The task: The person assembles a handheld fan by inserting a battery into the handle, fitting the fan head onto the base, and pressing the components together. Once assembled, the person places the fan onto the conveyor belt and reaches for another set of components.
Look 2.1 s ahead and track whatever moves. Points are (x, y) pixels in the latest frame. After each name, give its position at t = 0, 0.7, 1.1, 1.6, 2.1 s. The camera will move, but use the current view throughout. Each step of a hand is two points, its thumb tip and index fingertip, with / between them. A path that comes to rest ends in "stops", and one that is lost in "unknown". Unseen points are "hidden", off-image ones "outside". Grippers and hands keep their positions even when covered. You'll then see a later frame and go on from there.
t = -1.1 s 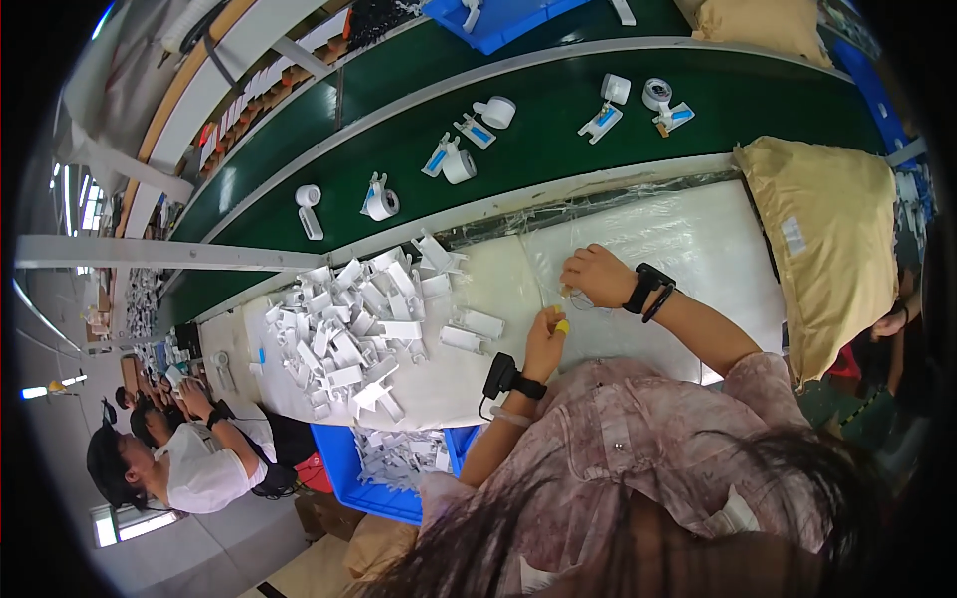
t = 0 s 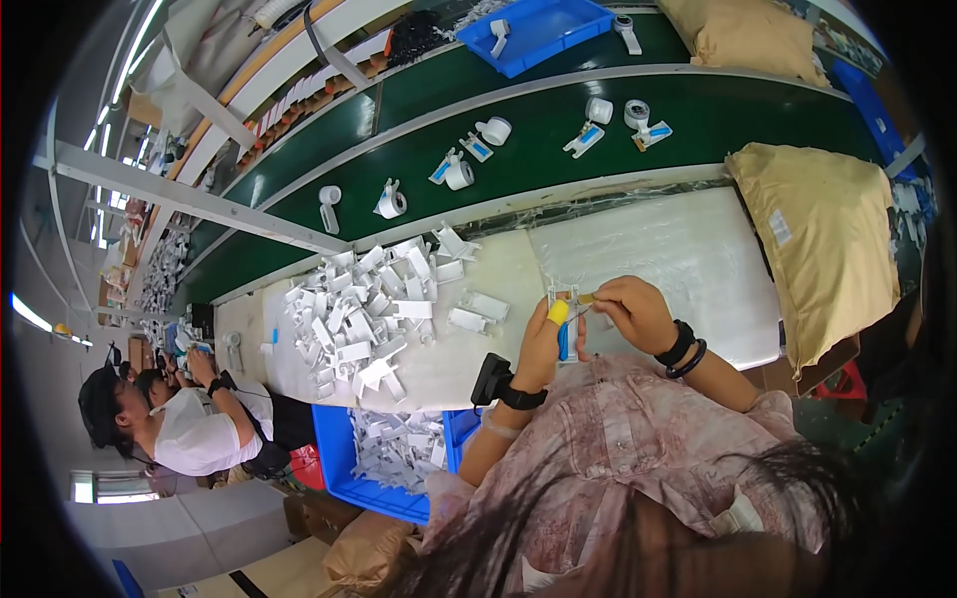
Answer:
left hand: (567, 309)/(572, 294) (580, 335)/(584, 307) (583, 330)/(579, 301) (583, 325)/(579, 299) (581, 323)/(579, 302)
right hand: (601, 306)/(597, 295) (600, 325)/(600, 318) stops

